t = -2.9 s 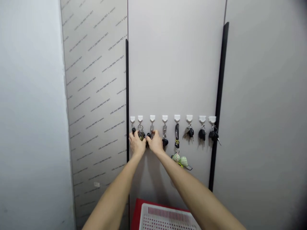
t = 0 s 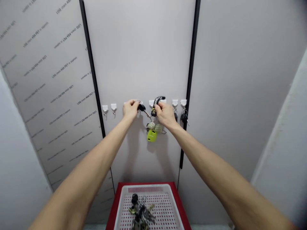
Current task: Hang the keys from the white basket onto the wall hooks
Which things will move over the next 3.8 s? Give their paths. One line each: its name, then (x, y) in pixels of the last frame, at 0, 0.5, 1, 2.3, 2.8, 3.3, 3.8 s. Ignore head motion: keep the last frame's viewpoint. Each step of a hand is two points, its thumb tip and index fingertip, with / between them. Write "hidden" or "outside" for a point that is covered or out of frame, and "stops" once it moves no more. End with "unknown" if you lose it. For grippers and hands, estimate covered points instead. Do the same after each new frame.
black keys on long silver clasp: (141, 108) (142, 128) (138, 118) hidden (132, 189) (140, 199) (140, 199)
lanyard keychain with neon yellow tag: (153, 127) (157, 200) (167, 208) (166, 212) stops
bunch of black and silver keys: (164, 117) (164, 117) (164, 117) (164, 117) (164, 117) (163, 108) (164, 97)
black-headed keys on ring: (176, 116) (176, 116) (176, 116) (175, 115) (173, 113) (170, 110) (172, 102)
left hand: (139, 103)/(140, 105) (135, 127)/(135, 127) (140, 110)/(141, 115) unknown
right hand: (156, 106)/(155, 112) (152, 171)/(155, 179) (162, 195)/(163, 202) (176, 113)/(174, 106) (170, 112)/(167, 111) (169, 111)/(168, 112) (169, 97)/(168, 100)

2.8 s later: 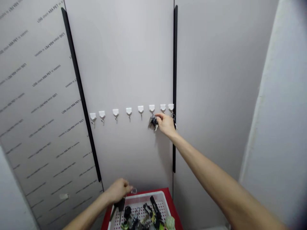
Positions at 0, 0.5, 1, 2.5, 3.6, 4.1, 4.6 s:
black keys on long silver clasp: (121, 202) (130, 212) (130, 212) hidden hidden hidden hidden
bunch of black and silver keys: (153, 122) (152, 113) (151, 103) hidden hidden hidden hidden
black-headed keys on ring: (160, 117) (158, 115) (159, 107) hidden hidden hidden hidden
black keys on large ring: (174, 120) (174, 120) (174, 120) (156, 137) hidden hidden hidden
left hand: (132, 188)/(126, 197) (148, 123)/(147, 114) (155, 125)/(155, 114) (127, 213)/(131, 205) unknown
right hand: (157, 117)/(154, 116) (156, 116)/(155, 117) (155, 102)/(155, 106) (156, 136)/(154, 138) (158, 228)/(156, 227) outside (155, 229)/(154, 224)

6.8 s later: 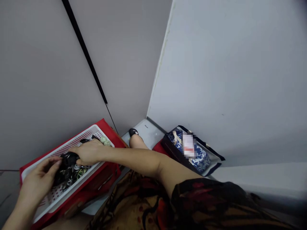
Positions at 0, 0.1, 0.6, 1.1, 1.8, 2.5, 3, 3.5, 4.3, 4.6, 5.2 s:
black-headed keys on ring: hidden hidden hidden hidden hidden hidden hidden hidden (57, 164) (42, 143) outside
black keys on large ring: hidden hidden hidden hidden (61, 150) (64, 117) outside (60, 7) stops
right hand: (76, 163)/(70, 156) (76, 163)/(69, 157) (70, 156)/(66, 157) (66, 149)/(61, 150) (51, 153)/(46, 150) (48, 110)/(52, 117) outside unknown

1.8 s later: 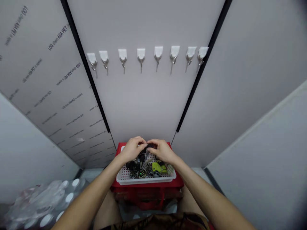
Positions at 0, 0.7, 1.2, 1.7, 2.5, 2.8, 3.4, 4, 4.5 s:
black-headed keys on ring: hidden hidden hidden hidden (139, 155) (146, 139) (186, 75) (184, 79) (184, 79)
black keys on large ring: (147, 149) (163, 132) (198, 74) (197, 77) stops
left hand: (146, 146)/(146, 149) (165, 123)/(165, 127) (196, 83)/(199, 70) (159, 123)/(162, 116) (135, 155)/(137, 146) (150, 140)/(151, 134) (188, 81)/(189, 67) (140, 141)/(143, 136) (131, 169)/(134, 165)
right hand: (149, 149)/(146, 144) (168, 127)/(166, 131) (209, 62)/(207, 65) unknown

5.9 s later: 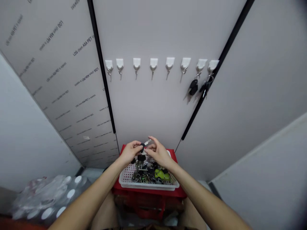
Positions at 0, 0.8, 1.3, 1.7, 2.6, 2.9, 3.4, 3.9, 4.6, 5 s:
lanyard keychain with neon yellow tag: (162, 174) (162, 174) (162, 174) (162, 174) (166, 168) (164, 164) (161, 162) (159, 159) (171, 129) (168, 111)
bunch of black and silver keys: (143, 146) (157, 140) (186, 79) (181, 83) stops
left hand: (145, 147)/(143, 146) (157, 136)/(158, 138) (182, 84)/(189, 75) (171, 103)/(175, 93) (153, 164)/(156, 160) (153, 166)/(158, 158) (151, 166)/(154, 165) (148, 158)/(151, 157) (175, 114)/(173, 120) (172, 95)/(170, 102)
right hand: (147, 150)/(146, 140) (162, 137)/(159, 133) (192, 69)/(190, 74) (190, 79)/(185, 80) (164, 154)/(162, 150) (164, 150)/(163, 146) (159, 167)/(157, 163) (159, 162)/(157, 159) (173, 94)/(175, 89) (170, 77)/(171, 73)

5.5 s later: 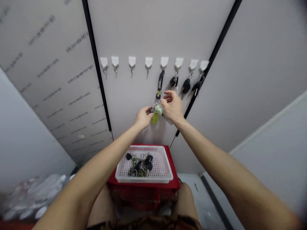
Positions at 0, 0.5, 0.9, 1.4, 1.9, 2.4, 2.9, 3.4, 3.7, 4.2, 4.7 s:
black keys on long silver clasp: (149, 162) (145, 162) (147, 165) (144, 150) (143, 146) (140, 138) (138, 135) (139, 116) (147, 93) stops
left hand: (153, 115)/(152, 109) (137, 164)/(141, 160) (137, 162)/(139, 159) (146, 152)/(147, 144) (143, 149)/(147, 141) (140, 139)/(140, 135) (142, 138)/(145, 137) (143, 109)/(140, 112) (145, 84)/(145, 85) (140, 97)/(140, 94) (134, 167)/(138, 164)
right hand: (162, 101)/(163, 94) (151, 163)/(145, 158) (152, 161)/(150, 162) (146, 146)/(145, 148) (147, 139)/(147, 142) (144, 142)/(143, 139) (142, 129)/(141, 132) (146, 98)/(147, 101) (149, 72)/(149, 74) (150, 82)/(148, 76) (143, 167)/(140, 163)

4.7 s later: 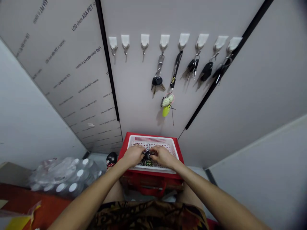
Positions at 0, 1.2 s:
dark key bunch with metal clip: (147, 155) (148, 141)
left hand: (143, 155)/(147, 153) (152, 142)/(152, 139)
right hand: (152, 156)/(149, 152) (151, 138)/(148, 137)

